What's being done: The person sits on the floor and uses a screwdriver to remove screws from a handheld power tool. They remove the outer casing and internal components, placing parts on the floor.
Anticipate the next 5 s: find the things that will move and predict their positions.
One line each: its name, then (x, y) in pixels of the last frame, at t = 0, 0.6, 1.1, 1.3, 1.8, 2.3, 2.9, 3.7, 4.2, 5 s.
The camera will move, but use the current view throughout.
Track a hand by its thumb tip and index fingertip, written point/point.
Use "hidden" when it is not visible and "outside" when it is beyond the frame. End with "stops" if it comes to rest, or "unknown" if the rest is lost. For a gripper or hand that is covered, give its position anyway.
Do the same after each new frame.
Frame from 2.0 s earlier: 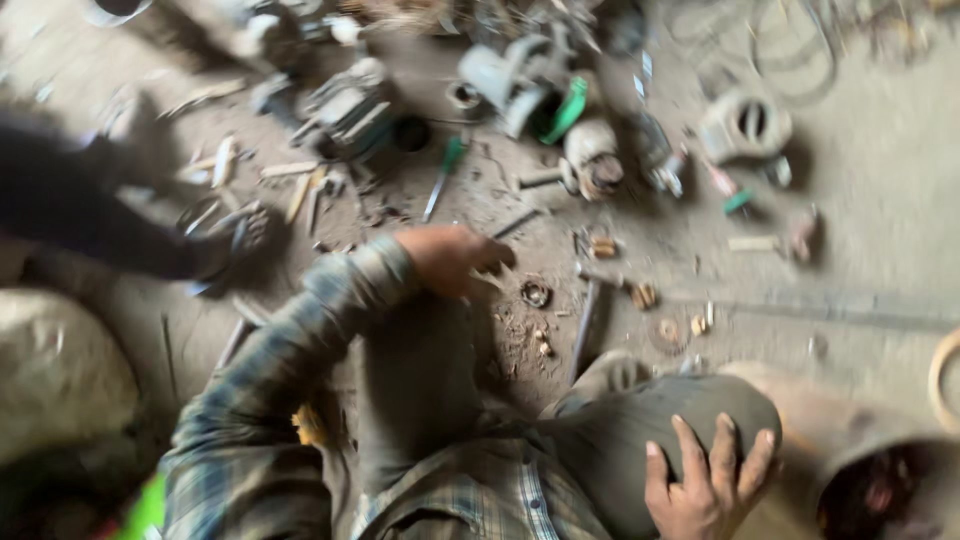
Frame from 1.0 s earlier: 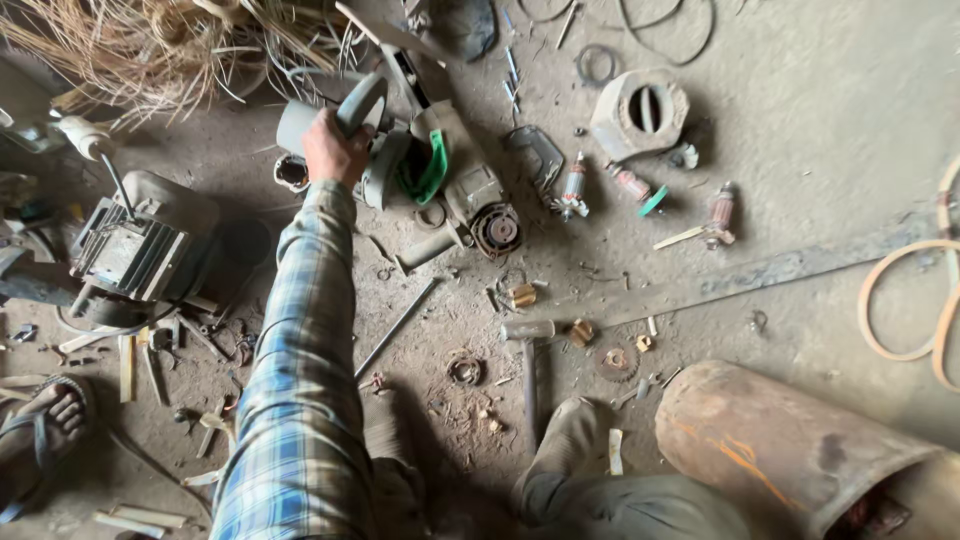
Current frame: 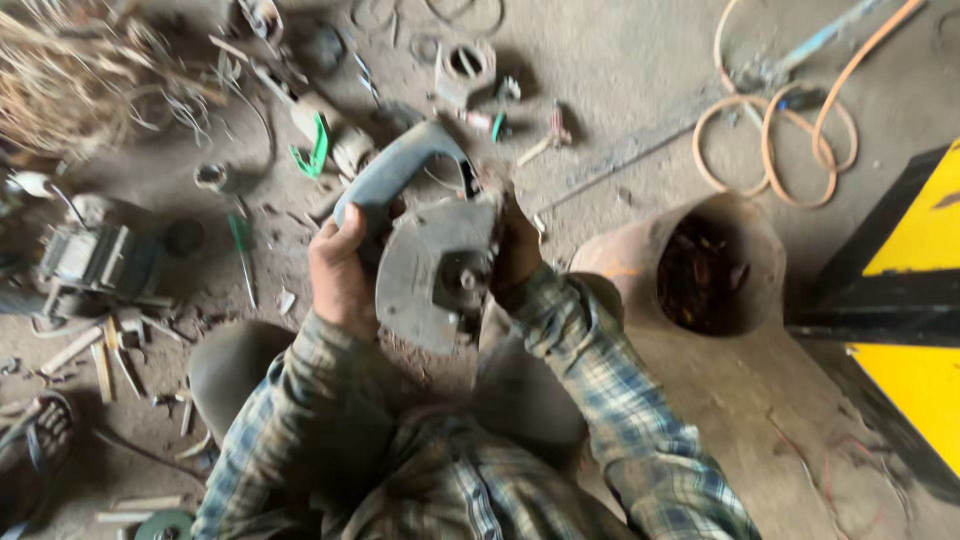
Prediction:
gray handheld circular saw: (429, 240) (417, 241) (398, 265) (377, 271) (386, 280) (405, 336) (431, 348) (421, 340) (450, 341) (450, 345)
left hand: (349, 202)/(381, 190) (370, 223)/(391, 213) (343, 244)/(352, 237) (310, 261)/(325, 245) (307, 271)/(330, 250) (381, 359)/(356, 318) (427, 436)/(451, 407) (407, 434)/(439, 387) (447, 433)/(470, 385) (483, 419)/(475, 407)
right hand: (506, 188)/(458, 188) (497, 193)/(456, 205) (444, 211)/(415, 220) (431, 204)/(402, 214) (442, 203)/(418, 216) (454, 257)/(440, 218) (476, 373)/(458, 228) (515, 269)/(453, 254) (524, 269)/(487, 251) (516, 340)/(483, 251)

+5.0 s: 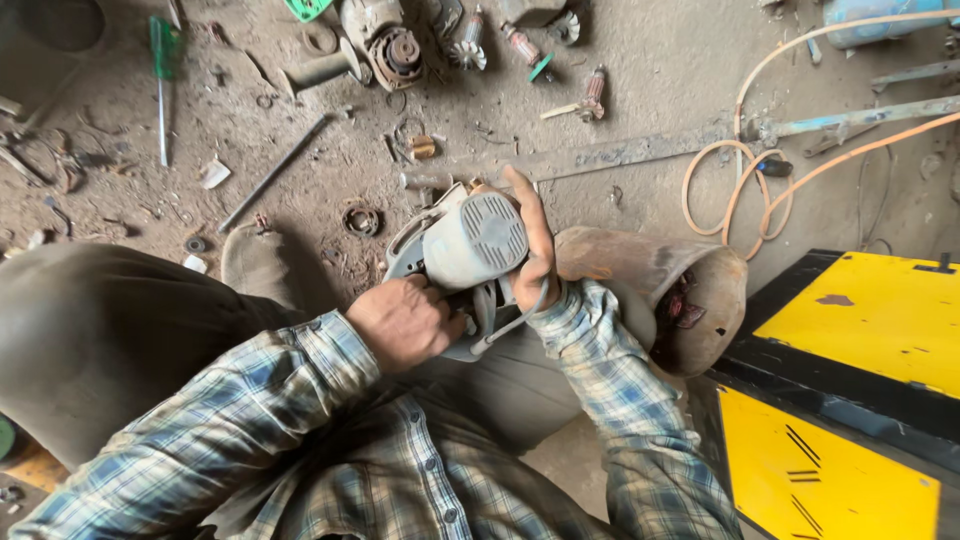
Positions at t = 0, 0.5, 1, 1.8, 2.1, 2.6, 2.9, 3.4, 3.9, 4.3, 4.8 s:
gray handheld circular saw: (463, 261) (445, 269) (441, 268) (343, 173) (341, 169) (340, 180) (343, 180) (332, 173) (347, 154) (343, 157) (359, 184)
left hand: (433, 335)/(427, 323) (446, 342)/(451, 318) (441, 337)/(448, 325) (373, 224)/(372, 206) (369, 226)/(371, 205) (370, 234)/(377, 202) (362, 244)/(377, 203) (360, 246)/(368, 204) (348, 252)/(370, 205) (361, 244)/(366, 201) (370, 252)/(367, 238)
right hand: (539, 280)/(510, 172) (465, 334)/(504, 203) (444, 313)/(479, 194) (496, 274)/(499, 220) (496, 284)/(495, 224) (491, 292)/(484, 230) (542, 269)/(559, 220) (588, 398)/(569, 366) (593, 395)/(562, 370) (604, 409)/(577, 378) (603, 394)/(581, 367)

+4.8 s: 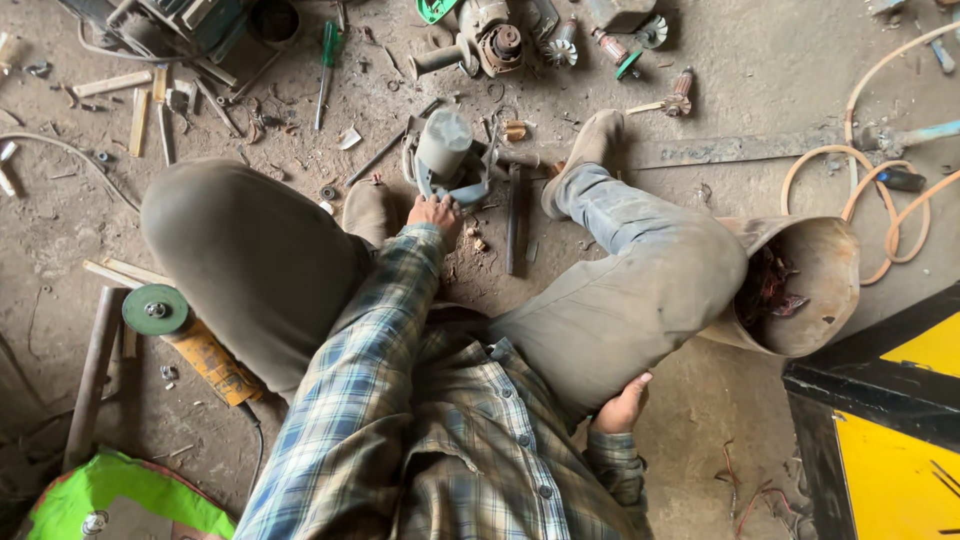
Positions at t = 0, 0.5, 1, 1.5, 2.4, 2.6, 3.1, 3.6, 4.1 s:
green-handled screwdriver: (326, 72) (326, 72) (326, 72) (326, 72) (326, 72) (326, 72) (315, 31) outside (538, 109)
left hand: (447, 221)/(447, 210) (455, 224)/(453, 217) (502, 299)/(505, 279) (201, 13)/(207, 18) (324, 89)/(310, 90) (339, 91)/(326, 87) (326, 74)/(316, 81) (436, 27)/(436, 12) (510, 133)/(514, 109)
right hand: (650, 377)/(631, 353) (659, 376)/(654, 352) (696, 283)/(777, 252) (538, 127)/(563, 68) (528, 107)/(538, 64) (530, 117)/(536, 74) (543, 124)/(545, 81) (587, 81)/(616, 8) (576, 79)/(551, 69)

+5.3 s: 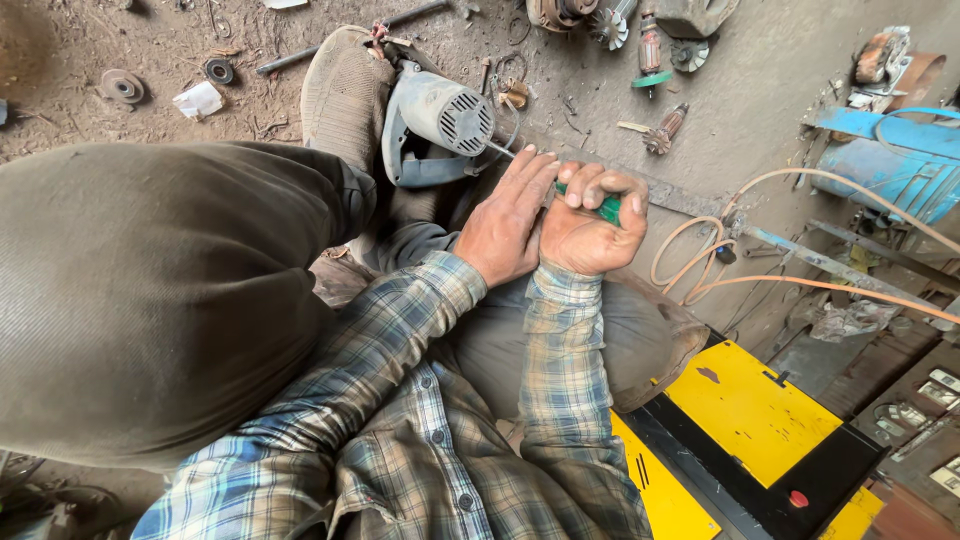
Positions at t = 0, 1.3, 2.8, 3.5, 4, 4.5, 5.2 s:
green-handled screwdriver: (555, 185) (559, 166) (585, 173) (580, 188) (594, 190) (593, 189) (573, 192)
left hand: (537, 218)/(552, 161) (540, 205)/(558, 157) (574, 182)/(576, 163) (569, 197)/(577, 181) (582, 201)/(591, 164) (580, 207)/(587, 160) (498, 161)/(517, 110)
right hand: (639, 199)/(611, 189) (620, 199)/(606, 193) (610, 198)/(637, 217) (609, 221)/(611, 192) (617, 225)/(611, 205) (604, 223)/(609, 209) (624, 240)/(618, 222)

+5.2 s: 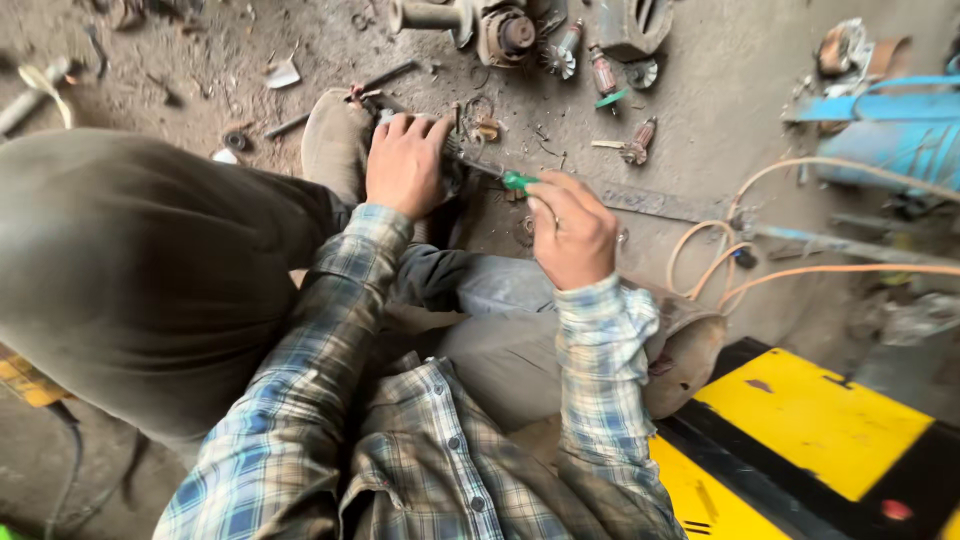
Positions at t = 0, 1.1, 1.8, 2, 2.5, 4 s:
green-handled screwdriver: (502, 177) (594, 221) (539, 211) (521, 209) (513, 193) (491, 149)
left hand: (445, 168)/(451, 121) (392, 79)/(399, 70) (332, 100)/(290, 58) (462, 204)/(486, 157) (497, 202)/(511, 176) (483, 162)/(484, 138)
right hand: (547, 206)/(535, 188) (638, 239)/(628, 231) (586, 231)/(577, 219) (571, 227)/(565, 212) (517, 206)/(531, 189) (493, 153)/(503, 135)

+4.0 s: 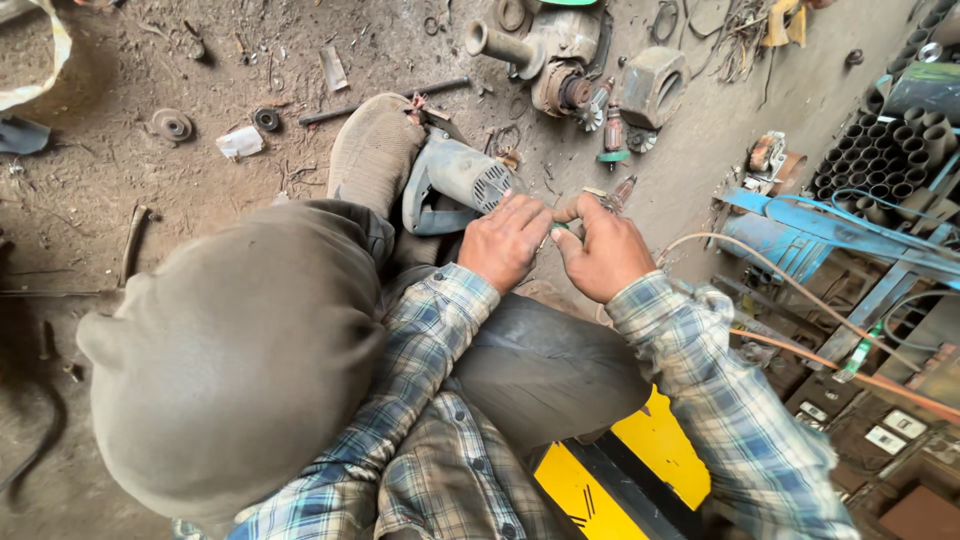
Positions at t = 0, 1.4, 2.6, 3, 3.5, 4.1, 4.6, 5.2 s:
green-handled screwdriver: (552, 225) hidden (541, 245) (551, 240) (576, 270) (621, 296) (643, 271) (600, 216)
left hand: (539, 232)/(548, 213) (540, 251)/(565, 227) (510, 228)/(531, 193) (529, 234)/(534, 208) (489, 210)/(506, 183) (455, 183)/(447, 184) outside outside
right hand: (556, 231)/(566, 215) (595, 271)/(593, 274) (580, 269)/(584, 261) (573, 258)/(580, 256) (589, 269)/(582, 263) (631, 303)/(640, 299) (665, 292)/(672, 286) (630, 248)/(636, 238)

